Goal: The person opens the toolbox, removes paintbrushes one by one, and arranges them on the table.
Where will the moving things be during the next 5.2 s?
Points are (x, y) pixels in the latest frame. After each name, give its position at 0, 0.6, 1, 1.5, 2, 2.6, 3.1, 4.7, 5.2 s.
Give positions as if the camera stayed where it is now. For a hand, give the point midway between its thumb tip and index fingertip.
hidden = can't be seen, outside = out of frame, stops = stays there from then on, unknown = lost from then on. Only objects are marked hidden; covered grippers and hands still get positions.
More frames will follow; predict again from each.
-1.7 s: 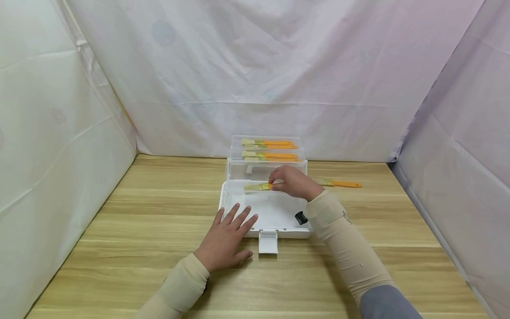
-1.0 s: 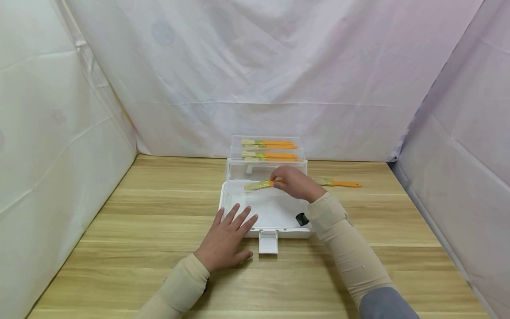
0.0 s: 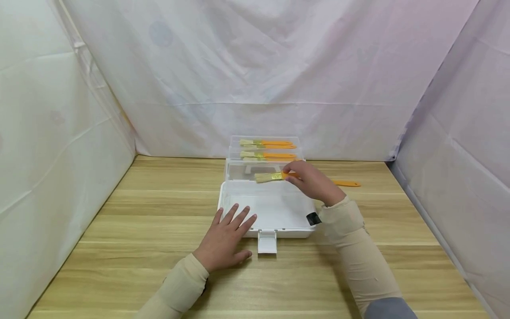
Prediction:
orange-handled paintbrush: (283, 175) (310, 176) (330, 182) (338, 189) (337, 190) (335, 193) (334, 192) (334, 192) hidden
right hand: (285, 178) (315, 179) (335, 184) (344, 192) (343, 193) (339, 195) (339, 195) (305, 157) unknown

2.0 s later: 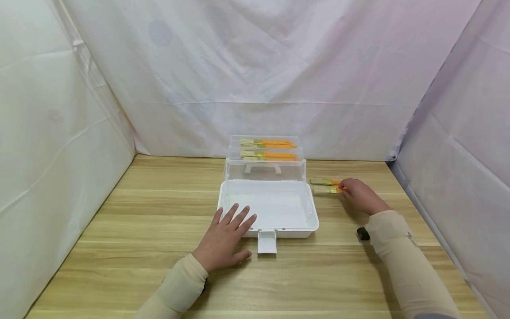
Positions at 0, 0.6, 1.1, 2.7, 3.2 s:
right hand: (343, 193) (339, 195) (339, 195) (305, 157) unknown

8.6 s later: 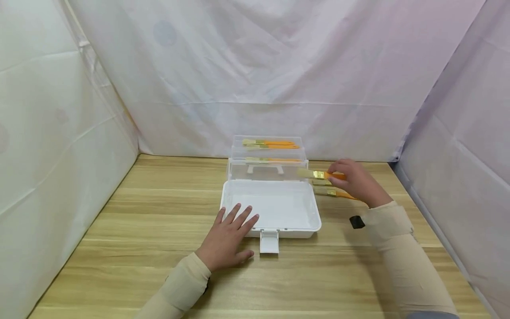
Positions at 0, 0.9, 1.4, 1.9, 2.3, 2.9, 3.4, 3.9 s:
orange-handled paintbrush: (326, 175) (340, 199) (341, 202) (342, 202) (341, 202) (340, 202) hidden hidden
right hand: (330, 178) (345, 202) (345, 205) (346, 205) (344, 202) (322, 175) (292, 158) (278, 156)

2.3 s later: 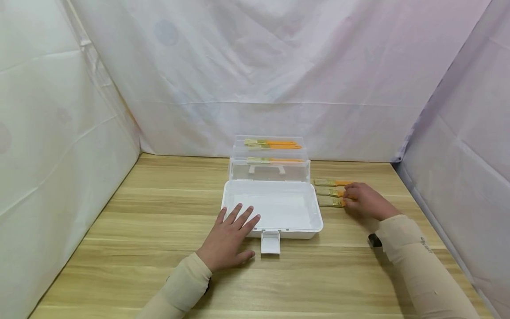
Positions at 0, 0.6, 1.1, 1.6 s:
right hand: (346, 202) (324, 176) (294, 159) (280, 156)

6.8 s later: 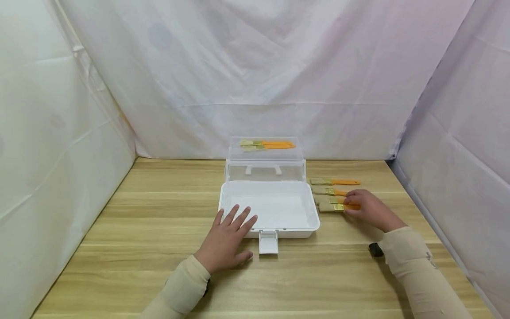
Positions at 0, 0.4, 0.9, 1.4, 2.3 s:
right hand: (347, 210) (345, 214) (345, 215) (340, 202) (295, 154)

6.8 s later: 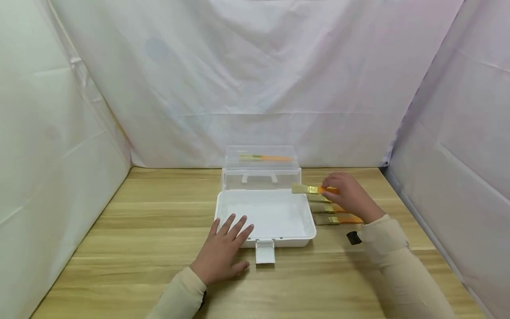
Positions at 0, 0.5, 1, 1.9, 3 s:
orange-handled paintbrush: (320, 190) (331, 204) (341, 216) (344, 230) (344, 231)
right hand: (323, 195) (335, 207) (344, 219) (349, 232) (337, 210)

